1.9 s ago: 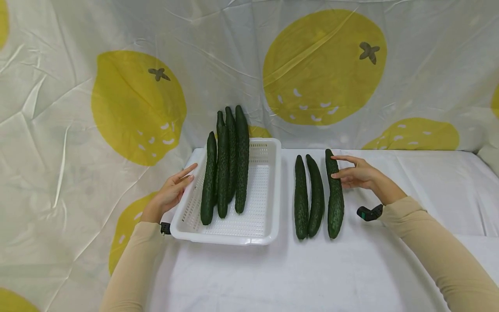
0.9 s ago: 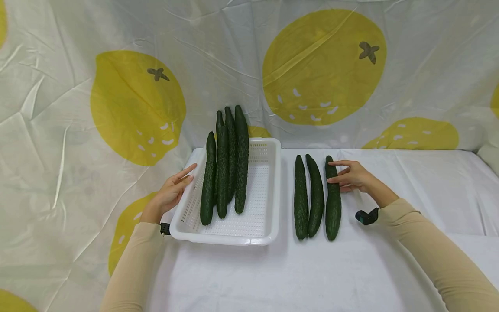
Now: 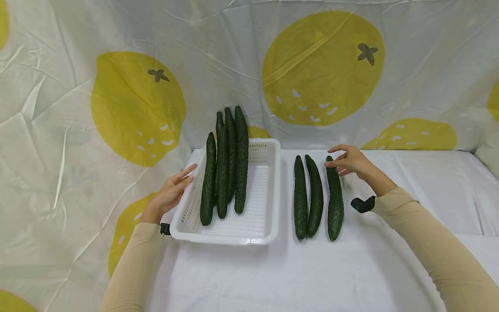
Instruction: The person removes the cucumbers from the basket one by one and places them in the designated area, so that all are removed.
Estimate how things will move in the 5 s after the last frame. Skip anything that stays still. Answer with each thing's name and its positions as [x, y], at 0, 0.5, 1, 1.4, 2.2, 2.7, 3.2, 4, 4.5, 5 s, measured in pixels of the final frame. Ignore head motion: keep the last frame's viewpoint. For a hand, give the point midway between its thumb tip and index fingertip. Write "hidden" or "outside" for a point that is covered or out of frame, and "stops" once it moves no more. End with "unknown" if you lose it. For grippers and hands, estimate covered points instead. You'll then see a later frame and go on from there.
long bumpy dark green cucumber: [242, 159] [242, 159] [242, 159] [242, 159] [242, 159] [242, 159] [241, 164] [239, 171] [240, 172] [248, 169]
right hand: [322, 157] [291, 134] [258, 132] [240, 141] [234, 148] [234, 149] [233, 152] [232, 157] [232, 155] [242, 151]

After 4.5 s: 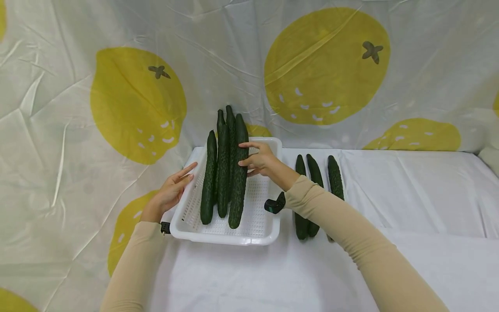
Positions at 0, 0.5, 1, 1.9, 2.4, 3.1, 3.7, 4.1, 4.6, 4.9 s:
long bumpy dark green cucumber: [241, 171] [249, 168] [263, 165] [287, 167] [304, 170] [333, 176] [351, 185] [356, 191] [358, 197] [357, 197]
right hand: [233, 154] [243, 150] [258, 146] [282, 147] [299, 149] [326, 156] [344, 164] [349, 172] [350, 178] [348, 179]

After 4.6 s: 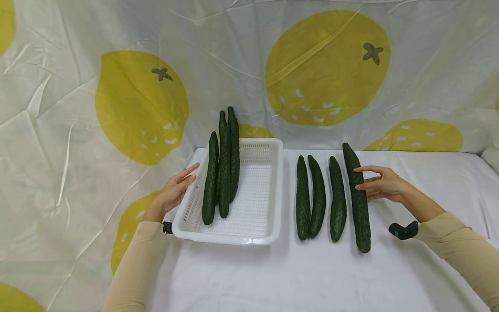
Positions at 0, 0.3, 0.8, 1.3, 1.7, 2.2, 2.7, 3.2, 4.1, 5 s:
long bumpy dark green cucumber: [358, 197] [356, 195] [352, 195] [352, 195] [340, 191] stops
right hand: [351, 179] [349, 180] [346, 181] [346, 180] [349, 176] [328, 152] [289, 140] [254, 139] [218, 156] [213, 160]

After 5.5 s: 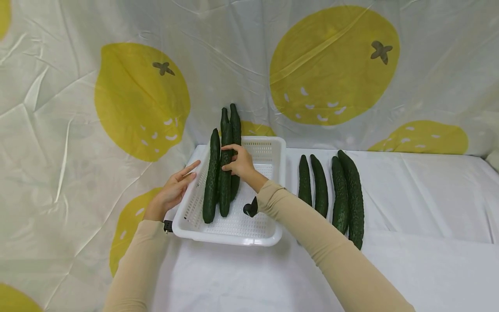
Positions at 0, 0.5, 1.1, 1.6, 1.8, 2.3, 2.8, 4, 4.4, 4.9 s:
short straight dark green cucumber: [225, 170] [224, 171] [227, 168] [245, 164] [253, 163] [276, 162] [297, 163] [351, 181] [367, 188] [375, 199]
right hand: [216, 159] [215, 158] [222, 151] [241, 145] [249, 143] [274, 141] [296, 143] [345, 159] [361, 166] [370, 178]

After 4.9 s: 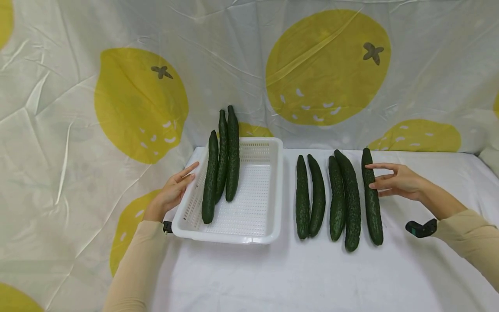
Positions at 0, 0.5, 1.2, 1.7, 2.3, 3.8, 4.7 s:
right hand: [365, 176] [366, 180] [360, 183] [363, 179] [336, 144] [236, 138] [224, 146]

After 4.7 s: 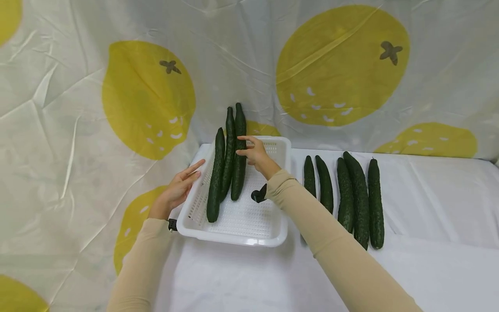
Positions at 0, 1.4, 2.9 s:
narrow-necked dark green cucumber: [240, 152] [240, 155] [244, 165]
right hand: [231, 144] [231, 148] [236, 154]

